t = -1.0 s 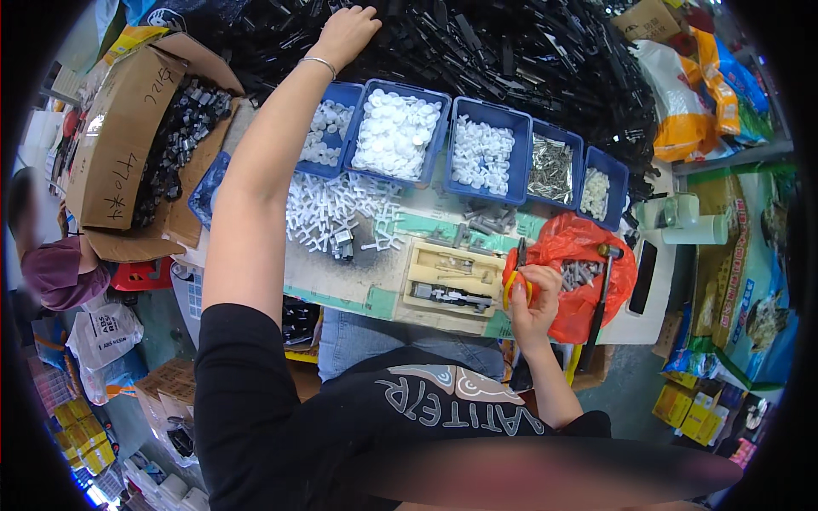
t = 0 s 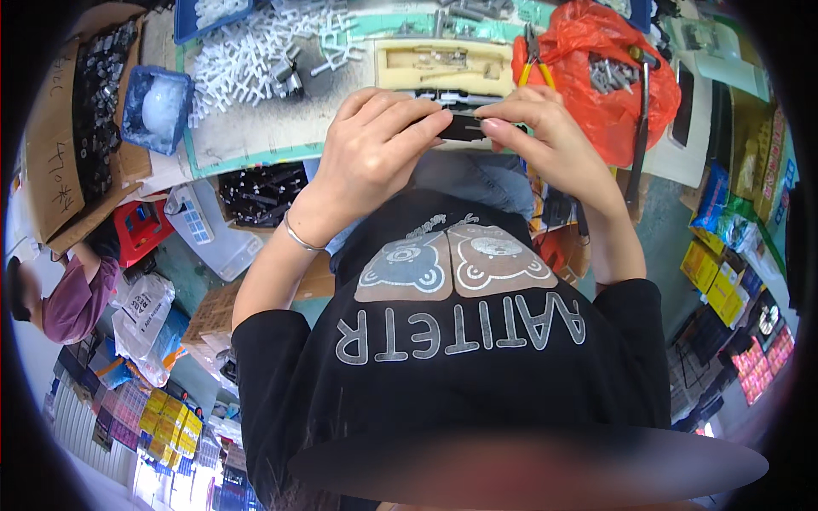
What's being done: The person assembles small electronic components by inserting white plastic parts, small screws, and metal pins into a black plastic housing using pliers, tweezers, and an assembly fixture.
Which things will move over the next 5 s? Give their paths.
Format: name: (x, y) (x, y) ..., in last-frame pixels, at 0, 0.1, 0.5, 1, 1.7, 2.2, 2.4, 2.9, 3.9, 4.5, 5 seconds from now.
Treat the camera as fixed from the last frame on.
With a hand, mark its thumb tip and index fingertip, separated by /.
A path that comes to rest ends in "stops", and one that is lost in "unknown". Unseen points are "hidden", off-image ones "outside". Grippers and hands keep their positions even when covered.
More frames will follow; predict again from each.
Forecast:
yellow-handled pliers: (533, 60) (533, 60) (533, 60) (533, 60) (533, 60) (533, 60) (533, 60) (533, 60) (533, 60) (542, 53) (498, 93)
black-handled hammer: (642, 125) (642, 125) (645, 101) (586, 131) (541, 138) (552, 118) (499, 108) (453, 135) (642, 121) stops
black plastic housing cover: (463, 126) (454, 121) (452, 107) (452, 107) (452, 107) (452, 107) (452, 107) (452, 107) (468, 106) (446, 72) (427, 67)
black housing base with inserted parts: (450, 98) (450, 98) hidden hidden hidden hidden hidden hidden hidden (451, 66) (431, 62)
left hand: (426, 135)/(442, 113) (421, 134)/(435, 115) (429, 118)/(439, 98) (434, 112)/(434, 106) (438, 114)/(441, 95) (443, 119)/(445, 102) (449, 152)/(448, 143) (447, 160)/(447, 153) (461, 117)/(465, 89) (458, 72)/(462, 49) (439, 69)/(435, 43)
right hand: (493, 120)/(486, 109) (530, 102)/(524, 87) (637, 64)/(651, 59) (572, 104)/(568, 89) (513, 123)/(509, 93) (532, 98)/(529, 93) (488, 93)/(486, 84) (436, 122)/(436, 102) (581, 79)/(590, 74) (541, 88)/(542, 97) (491, 128)/(499, 119)

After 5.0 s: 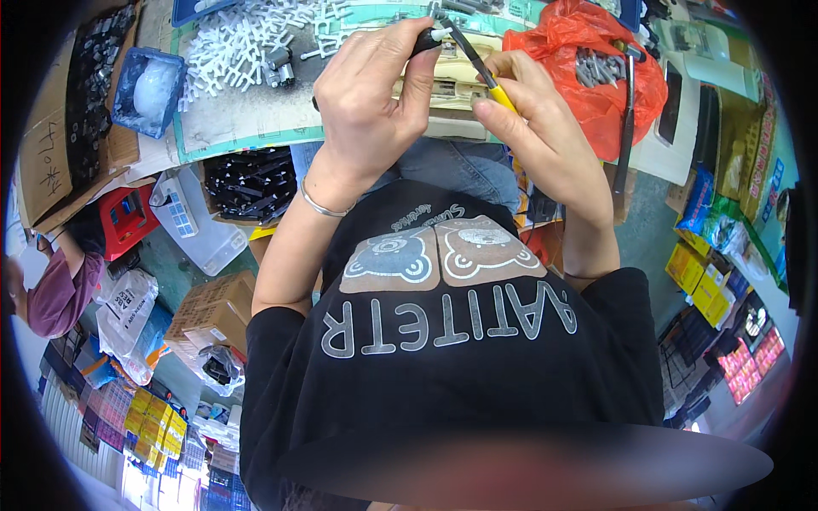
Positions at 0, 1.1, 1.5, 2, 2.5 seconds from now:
yellow-handled pliers: (487, 79) (471, 71) (526, 59) stops
black plastic housing cover: (419, 43) (407, 27) (295, 151) hidden hidden
black housing base with inserted parts: (423, 45) (412, 38) (300, 158) hidden hidden
left hand: (430, 52)/(428, 27) (417, 47)/(420, 18) (302, 158)/(327, 141) (305, 249)/(305, 242) (304, 251)/(303, 249)
right hand: (480, 111)/(487, 105) (463, 106)/(473, 99) (509, 82)/(524, 84) outside outside

